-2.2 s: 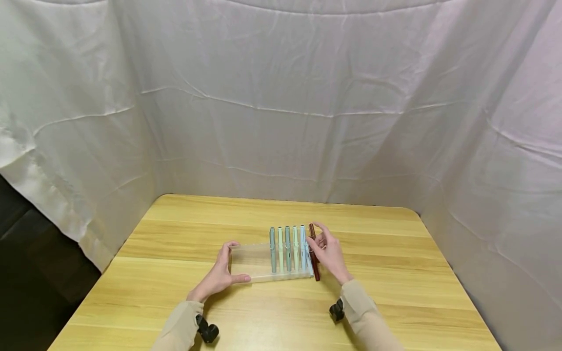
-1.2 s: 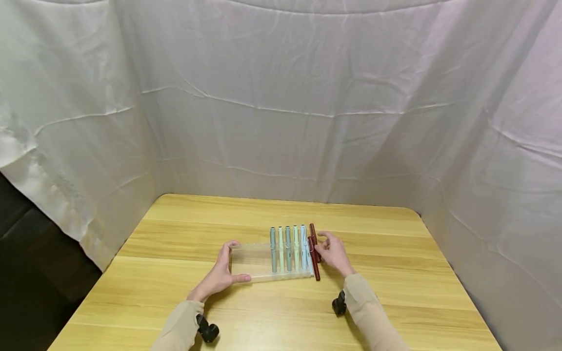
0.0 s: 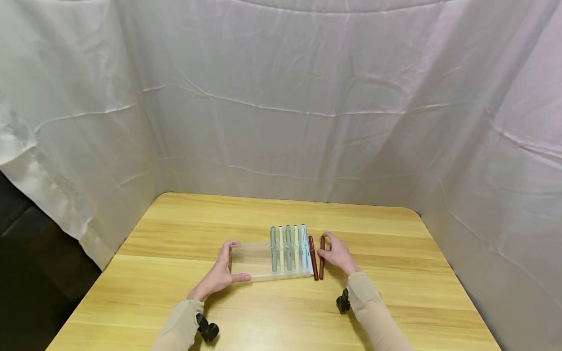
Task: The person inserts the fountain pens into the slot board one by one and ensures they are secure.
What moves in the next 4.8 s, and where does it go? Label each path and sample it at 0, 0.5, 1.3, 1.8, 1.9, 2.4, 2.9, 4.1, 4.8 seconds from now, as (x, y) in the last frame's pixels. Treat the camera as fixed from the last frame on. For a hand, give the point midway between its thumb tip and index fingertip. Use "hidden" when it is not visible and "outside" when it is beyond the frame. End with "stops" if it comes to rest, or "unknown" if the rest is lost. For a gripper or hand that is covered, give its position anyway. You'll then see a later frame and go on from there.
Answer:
dark red fountain pen: (322, 257) (325, 260) (325, 259) (324, 257) (324, 256) (324, 249) (324, 244) (306, 239) (290, 242)
right hand: (322, 243) (323, 241) (324, 243) (324, 239) (324, 237) (326, 232) (327, 229) (310, 225) (294, 229)

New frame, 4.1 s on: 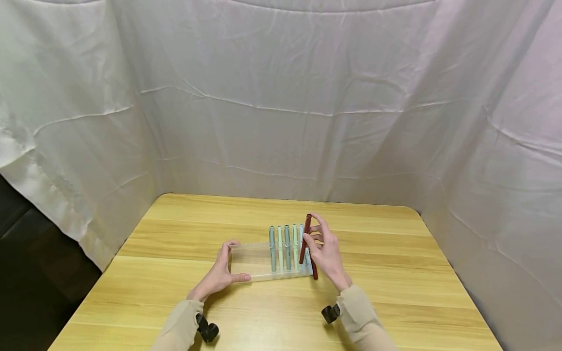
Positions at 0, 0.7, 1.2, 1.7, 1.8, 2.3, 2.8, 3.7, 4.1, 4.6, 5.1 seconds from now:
dark red fountain pen: (305, 239) (289, 241) (278, 243) (271, 247) (270, 247) (268, 251) stops
right hand: (308, 224) (292, 228) (281, 231) (274, 235) (273, 236) (270, 240) (268, 243) (267, 239) stops

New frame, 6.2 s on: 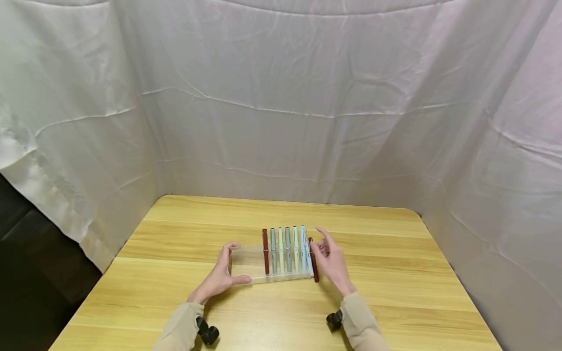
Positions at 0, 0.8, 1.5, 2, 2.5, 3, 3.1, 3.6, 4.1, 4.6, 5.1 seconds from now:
dark red fountain pen: (313, 260) (313, 260) (315, 260) (320, 264) (320, 264) (321, 264) (321, 264) (321, 262) (320, 258) (318, 253) (318, 248)
right hand: (314, 237) (326, 246) (318, 248) (320, 248) (317, 246) (319, 247) (320, 247) (320, 244) (320, 239) (320, 235) (320, 231)

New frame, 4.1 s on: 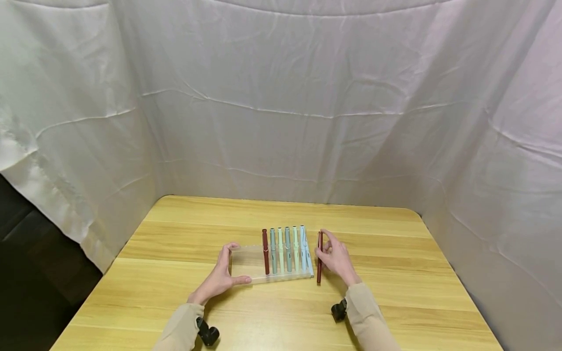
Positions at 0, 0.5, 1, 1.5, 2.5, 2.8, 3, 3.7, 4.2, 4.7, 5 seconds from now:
dark red fountain pen: (320, 258) (318, 253) (317, 248) (317, 243) (310, 238) (302, 239) (298, 240) (277, 245) (267, 249) (262, 252) (261, 253)
right hand: (320, 239) (320, 235) (320, 231) (321, 228) (313, 224) (305, 226) (300, 227) (279, 231) (267, 236) (264, 240) (262, 241)

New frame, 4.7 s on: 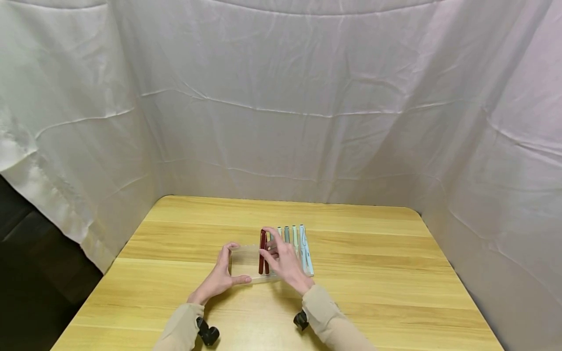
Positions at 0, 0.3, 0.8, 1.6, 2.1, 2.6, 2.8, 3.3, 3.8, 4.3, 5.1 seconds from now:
right hand: (263, 240) (261, 241) (258, 245) (258, 242) (258, 240) (257, 239) (257, 239) (257, 238) (268, 237) (306, 235) (325, 244)

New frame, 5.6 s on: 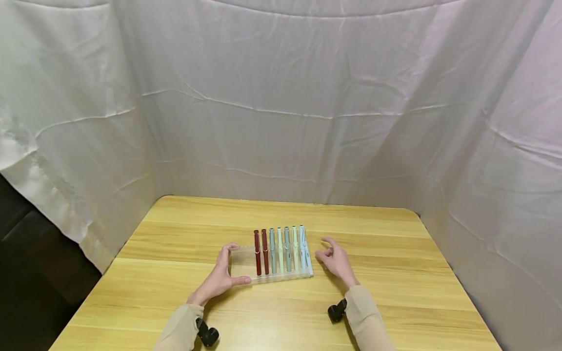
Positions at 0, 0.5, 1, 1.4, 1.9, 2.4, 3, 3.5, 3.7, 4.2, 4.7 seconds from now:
light blue fountain pen: (308, 256) (308, 256) (312, 257) (318, 263) (319, 265) (320, 266) (320, 267) (321, 266) (320, 266) (320, 261) (318, 257)

